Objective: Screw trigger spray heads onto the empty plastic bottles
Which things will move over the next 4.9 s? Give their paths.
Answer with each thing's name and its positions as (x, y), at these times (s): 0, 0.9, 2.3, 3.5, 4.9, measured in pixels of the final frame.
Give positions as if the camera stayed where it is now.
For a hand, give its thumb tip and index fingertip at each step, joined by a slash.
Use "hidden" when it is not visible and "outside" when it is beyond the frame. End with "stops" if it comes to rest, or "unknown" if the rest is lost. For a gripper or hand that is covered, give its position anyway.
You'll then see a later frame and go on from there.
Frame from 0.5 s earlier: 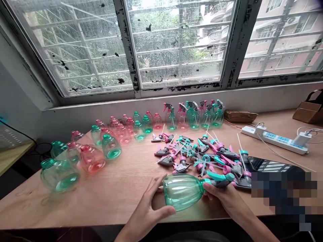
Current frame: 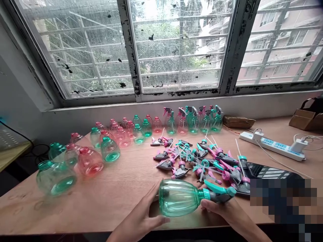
left hand: (167, 218)/(162, 176) (168, 217)/(158, 172) (168, 219)/(157, 174) (168, 227)/(158, 177) (169, 227)/(160, 176)
right hand: (200, 200)/(201, 195) (200, 205)/(200, 200) stops

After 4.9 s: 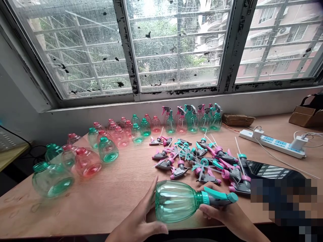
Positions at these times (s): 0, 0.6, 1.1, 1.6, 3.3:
left hand: (167, 228)/(158, 176) (166, 225)/(161, 178) stops

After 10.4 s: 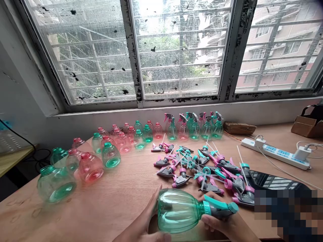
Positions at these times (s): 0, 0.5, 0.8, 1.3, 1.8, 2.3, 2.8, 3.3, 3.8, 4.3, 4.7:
green plastic bottle with teal and grey spray head: (186, 210) (186, 208) (187, 208) (186, 208) (189, 207) (189, 204) (188, 207) (187, 209) stops
left hand: (168, 237)/(160, 186) (168, 233)/(162, 187) (167, 235)/(159, 183) (168, 231)/(158, 182) (169, 235)/(162, 185) (167, 224)/(165, 187) (169, 233)/(165, 187) (165, 232)/(161, 187) (167, 231)/(164, 189) (166, 233)/(163, 188) (167, 241)/(161, 185)
right hand: (201, 216)/(201, 207) (202, 215)/(200, 206) (202, 214)/(202, 207) (201, 213)/(199, 204) (204, 211)/(202, 201) (206, 209)/(202, 200) (205, 210)/(201, 201) (204, 211)/(200, 201) (204, 210)/(201, 202) (205, 210)/(202, 208) (205, 211)/(203, 214)

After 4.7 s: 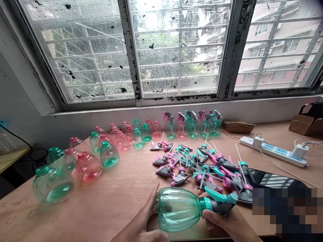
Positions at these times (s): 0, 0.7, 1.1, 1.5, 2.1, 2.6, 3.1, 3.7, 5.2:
left hand: (165, 240)/(159, 184) (165, 237)/(162, 187) (165, 234)/(158, 183) (165, 234)/(160, 186) (168, 230)/(166, 185) (167, 234)/(161, 184) (167, 232)/(162, 184) (167, 234)/(159, 183) (165, 233)/(160, 184)
right hand: (203, 209)/(201, 213) (203, 208)/(195, 198) (203, 209)/(195, 196) (202, 211)/(200, 201) (202, 212)/(200, 199) (203, 209)/(200, 200) stops

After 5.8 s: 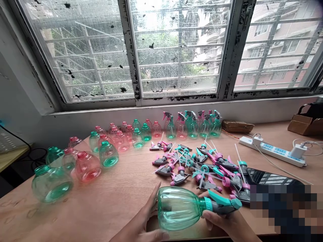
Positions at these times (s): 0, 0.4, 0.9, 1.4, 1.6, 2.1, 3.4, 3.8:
left hand: (164, 238)/(158, 183) (165, 237)/(162, 187) (165, 237)/(163, 188) (166, 235)/(165, 188) (167, 233)/(164, 186) (166, 236)/(162, 186) (166, 230)/(159, 184) (166, 233)/(163, 186)

